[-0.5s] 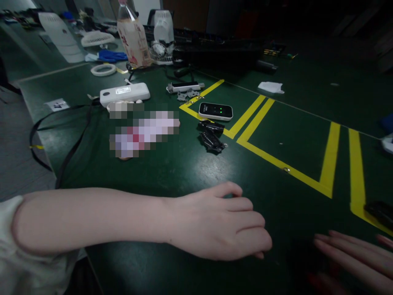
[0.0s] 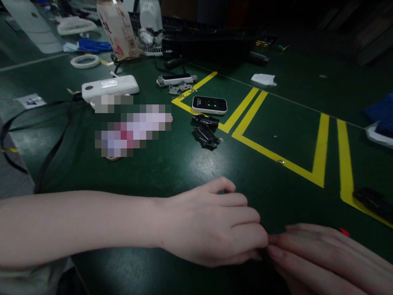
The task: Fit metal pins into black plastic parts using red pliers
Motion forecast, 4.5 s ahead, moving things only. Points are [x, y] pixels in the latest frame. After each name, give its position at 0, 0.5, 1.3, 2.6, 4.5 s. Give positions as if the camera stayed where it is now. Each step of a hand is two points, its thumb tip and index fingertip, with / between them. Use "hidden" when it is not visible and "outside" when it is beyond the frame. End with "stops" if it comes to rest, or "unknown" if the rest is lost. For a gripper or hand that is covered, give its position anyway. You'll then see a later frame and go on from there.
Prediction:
red-handled needle-nose pliers: [343, 234] hidden hidden hidden [354, 235]
black plastic part: hidden [240, 218] [240, 223] [241, 223] [245, 212]
thin metal pin: hidden [262, 225] [251, 226] hidden hidden
left hand: [264, 250]/[251, 238] [237, 238]/[247, 199] [253, 257]/[248, 212] [259, 256]/[251, 214] [246, 223]/[250, 202]

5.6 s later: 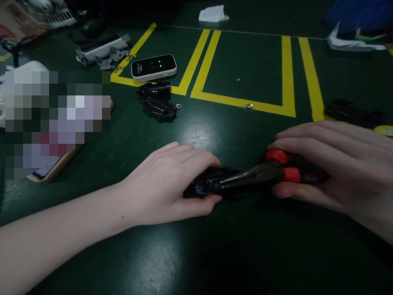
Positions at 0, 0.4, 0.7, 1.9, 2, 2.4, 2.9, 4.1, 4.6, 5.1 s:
red-handled needle-nose pliers: [270, 171] [263, 174] [262, 173] [257, 171] [259, 170] [258, 172] [263, 171] [274, 174] [280, 169] [278, 170]
black plastic part: [210, 184] [210, 184] [209, 185] [213, 183] [213, 182] [214, 182] [216, 183] [220, 190] [218, 184] [214, 180]
left hand: [216, 194]/[217, 174] [217, 196]/[219, 174] [219, 196]/[222, 175] [220, 196]/[221, 174] [220, 196]/[221, 173] [222, 197]/[223, 172] [223, 197]/[224, 171] [236, 242]/[227, 153] [205, 180]/[231, 154] [222, 212]/[228, 152]
right hand: [264, 186]/[270, 150] [279, 176]/[268, 155] [280, 165]/[267, 155] [280, 158]/[266, 155] [283, 158]/[268, 154] [278, 158]/[266, 155] [284, 158]/[271, 155] [299, 160]/[282, 155] [309, 155]/[285, 150] [306, 154]/[284, 148]

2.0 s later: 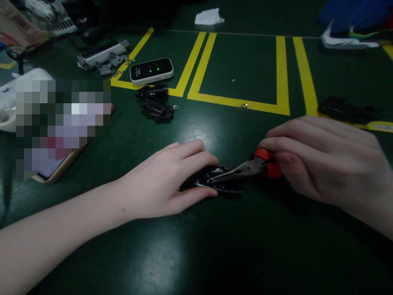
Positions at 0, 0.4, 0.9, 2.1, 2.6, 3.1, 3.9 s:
red-handled needle-nose pliers: [254, 167] [253, 169] [258, 168] [268, 170] [273, 165] [272, 167] [259, 176]
black plastic part: [210, 179] [211, 180] [213, 180] [216, 187] [214, 180] [211, 178] [207, 180]
left hand: [217, 192]/[218, 171] [218, 193]/[219, 170] [219, 194]/[221, 169] [231, 235]/[223, 151] [202, 177]/[226, 152] [218, 208]/[223, 150] [224, 220]/[219, 162]
right hand: [276, 154]/[263, 152] [271, 155]/[261, 152] [277, 155]/[265, 152] [290, 156]/[275, 151] [300, 150]/[278, 147] [297, 150]/[277, 145] [278, 162]/[262, 155]

